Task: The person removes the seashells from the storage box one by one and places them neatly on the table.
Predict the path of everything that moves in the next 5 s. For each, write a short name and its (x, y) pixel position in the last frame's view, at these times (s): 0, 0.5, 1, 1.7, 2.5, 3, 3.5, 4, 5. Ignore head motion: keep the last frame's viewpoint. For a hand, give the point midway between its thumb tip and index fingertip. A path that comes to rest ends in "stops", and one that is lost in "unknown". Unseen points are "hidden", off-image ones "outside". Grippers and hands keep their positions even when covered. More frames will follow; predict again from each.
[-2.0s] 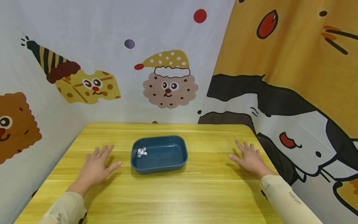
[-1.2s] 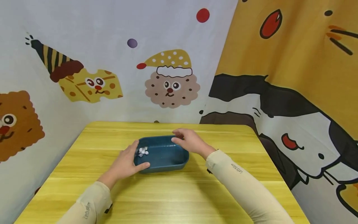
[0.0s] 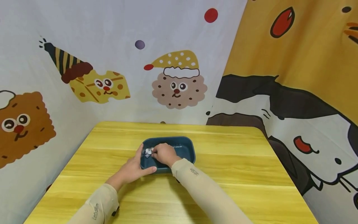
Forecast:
small white seashell: hidden hidden hidden hidden hidden hidden (164, 147) (210, 149) (201, 156)
right hand: (152, 155) (151, 153) (151, 155) (152, 156) (152, 156) (152, 156) (164, 147) (210, 147) (201, 156)

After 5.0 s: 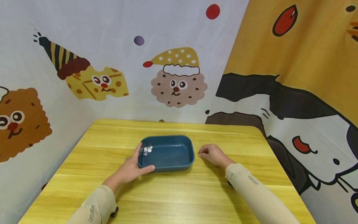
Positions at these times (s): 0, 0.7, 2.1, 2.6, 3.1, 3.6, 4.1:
right hand: (200, 155) (200, 155) (196, 148) (157, 150) (149, 152) stops

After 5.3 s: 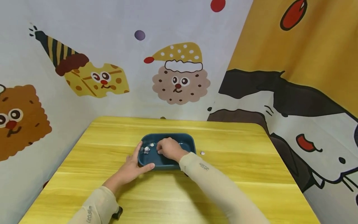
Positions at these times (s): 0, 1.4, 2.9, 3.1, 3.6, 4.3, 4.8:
small white seashell: (158, 151) (208, 153) stops
right hand: (157, 152) (209, 152) (211, 150) (212, 148) (179, 136) (160, 147) (157, 151)

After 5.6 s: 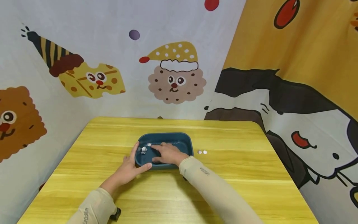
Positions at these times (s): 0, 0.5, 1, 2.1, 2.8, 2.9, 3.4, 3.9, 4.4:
small white seashell: (149, 144) (148, 145) (147, 147) (150, 148) (197, 136) (198, 140) (203, 144) (210, 152) (210, 152)
right hand: (152, 154) (148, 151) (147, 152) (150, 148) (197, 137) (199, 140) (204, 144) (211, 153) (210, 152)

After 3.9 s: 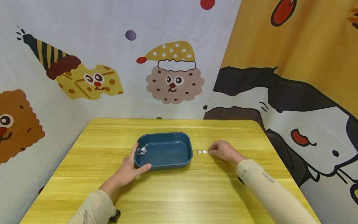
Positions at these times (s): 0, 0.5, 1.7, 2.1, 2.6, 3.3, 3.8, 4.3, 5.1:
right hand: (210, 153) (210, 152) (179, 138) (160, 153) (151, 157) (142, 161) (141, 158) (141, 159) (148, 156)

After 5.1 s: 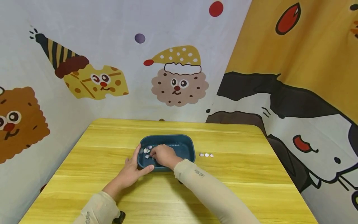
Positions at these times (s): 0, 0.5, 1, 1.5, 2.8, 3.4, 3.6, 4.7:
small white seashell: (152, 156) (154, 159) (168, 152) (170, 152) (175, 157) (198, 139) (199, 149) (196, 149)
right hand: (151, 157) (153, 160) (166, 154) (170, 154) (174, 157) (197, 139) (199, 147) (196, 151)

